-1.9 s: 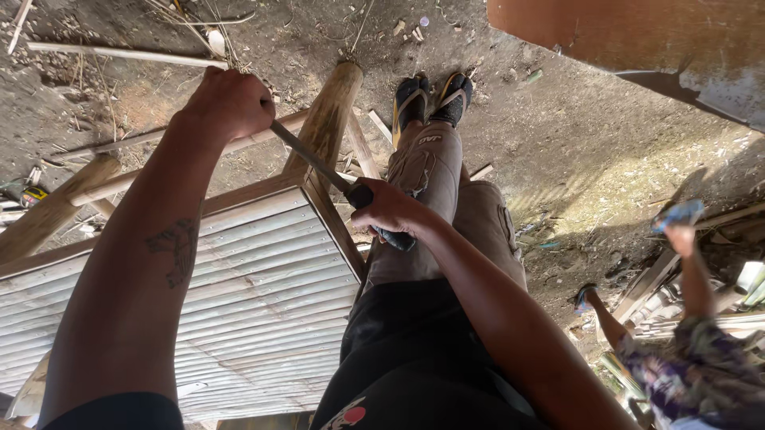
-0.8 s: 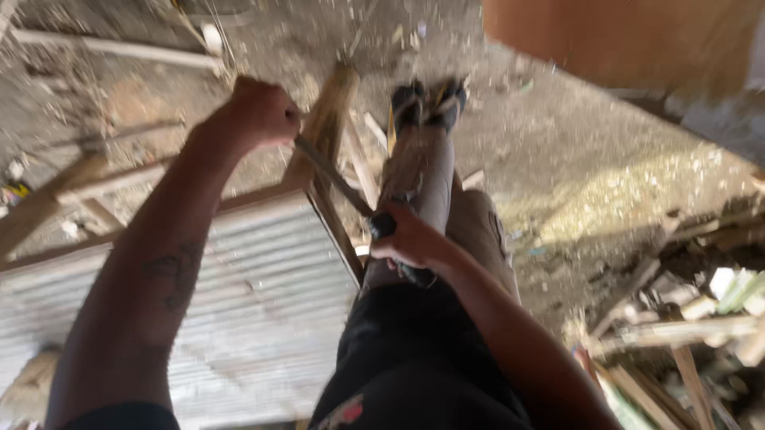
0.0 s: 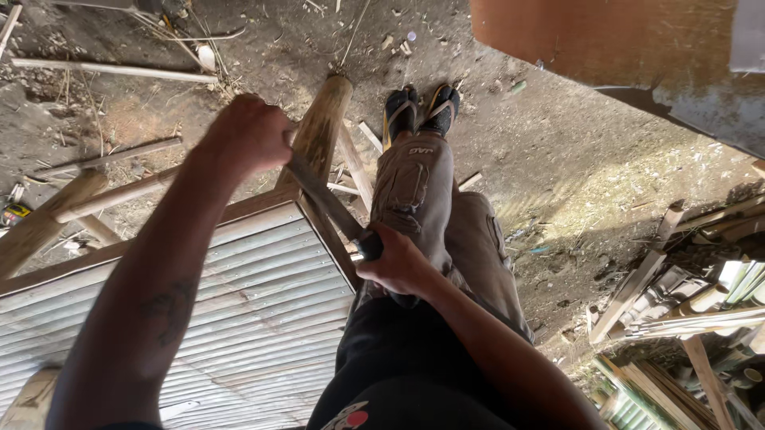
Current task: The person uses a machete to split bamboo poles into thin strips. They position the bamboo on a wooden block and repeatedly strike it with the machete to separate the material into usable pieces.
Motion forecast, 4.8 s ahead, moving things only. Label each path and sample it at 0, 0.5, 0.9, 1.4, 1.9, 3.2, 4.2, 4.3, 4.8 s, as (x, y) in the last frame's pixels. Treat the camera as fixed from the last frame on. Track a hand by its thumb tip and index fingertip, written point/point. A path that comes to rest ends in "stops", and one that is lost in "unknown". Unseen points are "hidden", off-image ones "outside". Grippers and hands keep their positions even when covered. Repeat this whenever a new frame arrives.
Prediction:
machete with black handle: (341, 217) (331, 198) (334, 198) (323, 226) (375, 174) (155, 271) (181, 308) stops
left hand: (277, 144)/(275, 149) (282, 134)/(272, 137) (282, 135)/(272, 141) (226, 143)/(217, 157) (314, 172)/(313, 181) (327, 151)/(297, 128) outside outside outside
right hand: (358, 263)/(363, 238) (346, 252)/(353, 231) (351, 258)/(355, 238) (360, 285)/(365, 261) (372, 235)/(376, 221) (203, 252)/(170, 234) outside unknown

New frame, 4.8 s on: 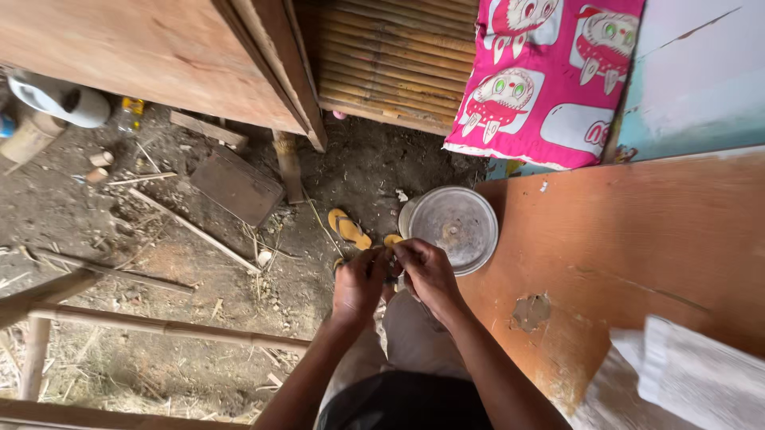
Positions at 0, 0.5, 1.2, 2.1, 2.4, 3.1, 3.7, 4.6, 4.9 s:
left hand: (382, 252)/(380, 244) (393, 244)/(394, 242) (385, 250)/(398, 248) (379, 236)/(391, 234) (396, 244)/(395, 244) (280, 402)/(277, 396) outside outside outside
right hand: (395, 246)/(390, 249) (402, 244)/(399, 241) (407, 245)/(404, 243) (407, 231)/(404, 227) (401, 232)/(387, 235) (300, 414)/(293, 393) outside outside outside

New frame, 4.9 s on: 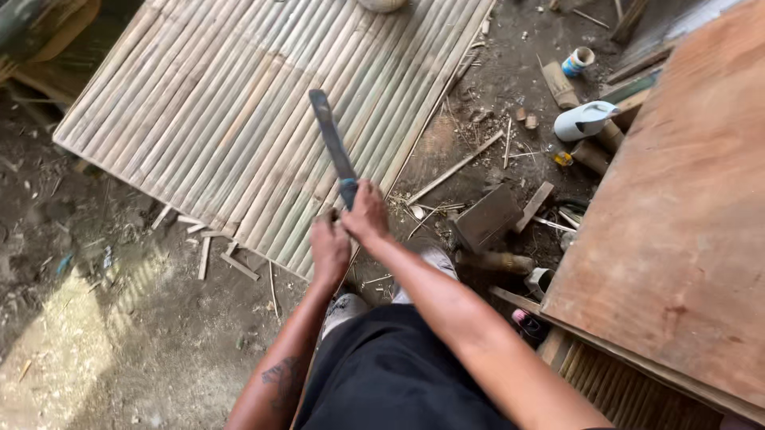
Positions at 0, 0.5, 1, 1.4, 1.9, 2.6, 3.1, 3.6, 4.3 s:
machete with black handle: (337, 155) (326, 168) stops
cut plastic container of nails: (382, 4) (382, 4) (382, 4) outside (383, 26) (379, 16) outside (524, 118) (546, 166)
yellow-handled claw hammer: outside outside outside outside outside outside outside (554, 140) (556, 198)
hand saw: outside outside outside outside outside outside outside (565, 107) (589, 180)
left hand: (340, 230)/(336, 220) (397, 179)/(383, 168) (447, 58)/(443, 53) outside (356, 13)/(342, 5) (359, 7)/(350, 10) outside (508, 115)/(504, 113) (527, 164)/(526, 157)
right hand: (346, 214)/(362, 191) (412, 186)/(413, 179) (478, 68)/(473, 67) outside outside outside outside (546, 141)/(551, 145) (543, 188)/(541, 195)

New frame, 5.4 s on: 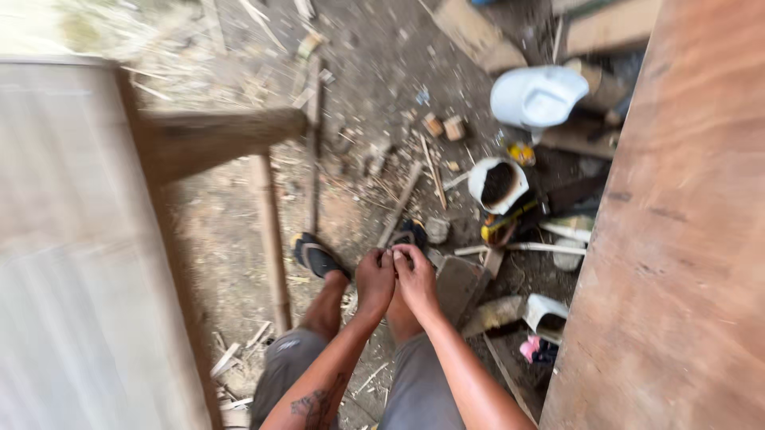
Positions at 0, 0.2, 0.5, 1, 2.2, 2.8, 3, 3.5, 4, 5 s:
left hand: (389, 253)/(390, 254) (309, 308)/(313, 298) outside outside outside outside outside outside outside outside
right hand: (398, 252)/(396, 248) (319, 311)/(316, 297) outside outside outside outside outside outside outside outside

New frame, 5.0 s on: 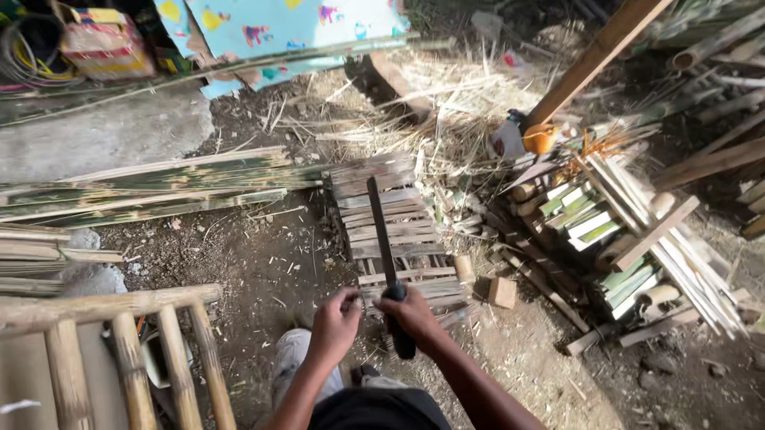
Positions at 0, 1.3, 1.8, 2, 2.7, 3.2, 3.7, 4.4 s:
machete with black handle: (388, 265) outside (371, 47) (373, 48) (376, 64) (375, 71) (364, 65) (391, 90)
long split bamboo slat: hidden outside (339, 67) (334, 76) (346, 87) (347, 82) (344, 79) (316, 100)
left hand: (358, 305)/(359, 295) (361, 31)/(362, 33) (331, 67)/(327, 62) (338, 75)/(334, 76) (341, 81)/(337, 78) (344, 90)/(344, 89) (371, 78)/(372, 77) (310, 104)/(308, 98)
right hand: (376, 304)/(384, 304) (365, 18)/(369, 23) (366, 64)/(372, 69) (369, 65)/(377, 68) (374, 74)/(377, 77) (374, 80)/(378, 83) (365, 77)/(366, 81) (399, 105)/(404, 102)

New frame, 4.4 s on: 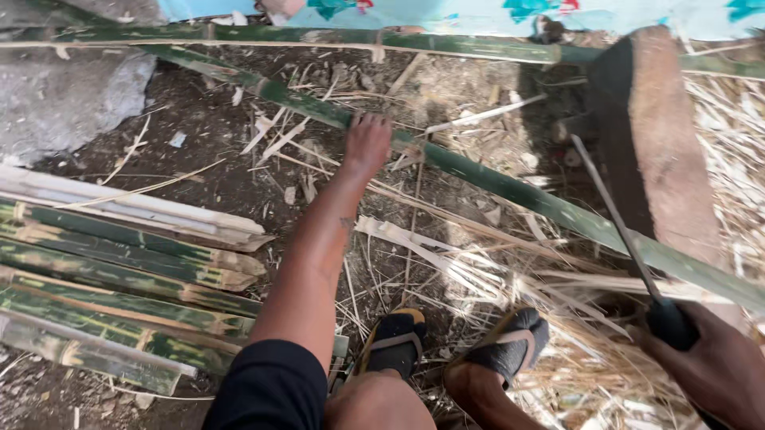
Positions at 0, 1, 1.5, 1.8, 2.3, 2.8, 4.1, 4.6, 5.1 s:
machete with black handle: (637, 260) (604, 254) outside (667, 370) (708, 423) (720, 389) (607, 328) (658, 331) (630, 313)
long split bamboo slat: (400, 140) (501, 189) (535, 122) (584, 150) (584, 150) (584, 150) (524, 134) (498, 220) (516, 204)
thin pale bamboo sliver: hidden (717, 306) (717, 306) (717, 306) (732, 379) (658, 345) hidden hidden hidden
left hand: (381, 141)/(382, 123) (370, 149)/(366, 125) (499, 141)/(483, 116) (609, 221)/(607, 208) (587, 334)/(581, 333) (498, 305)/(500, 293) (417, 122)/(418, 83) (452, 220)/(439, 209) (465, 213)/(477, 158)
right hand: (631, 335)/(656, 319) (585, 317)/(606, 314) (653, 383)/(653, 389) (607, 387)/(602, 396) outside (659, 401)/(676, 407) (567, 368)/(580, 362) (602, 365)/(606, 370) (579, 352)/(587, 356)

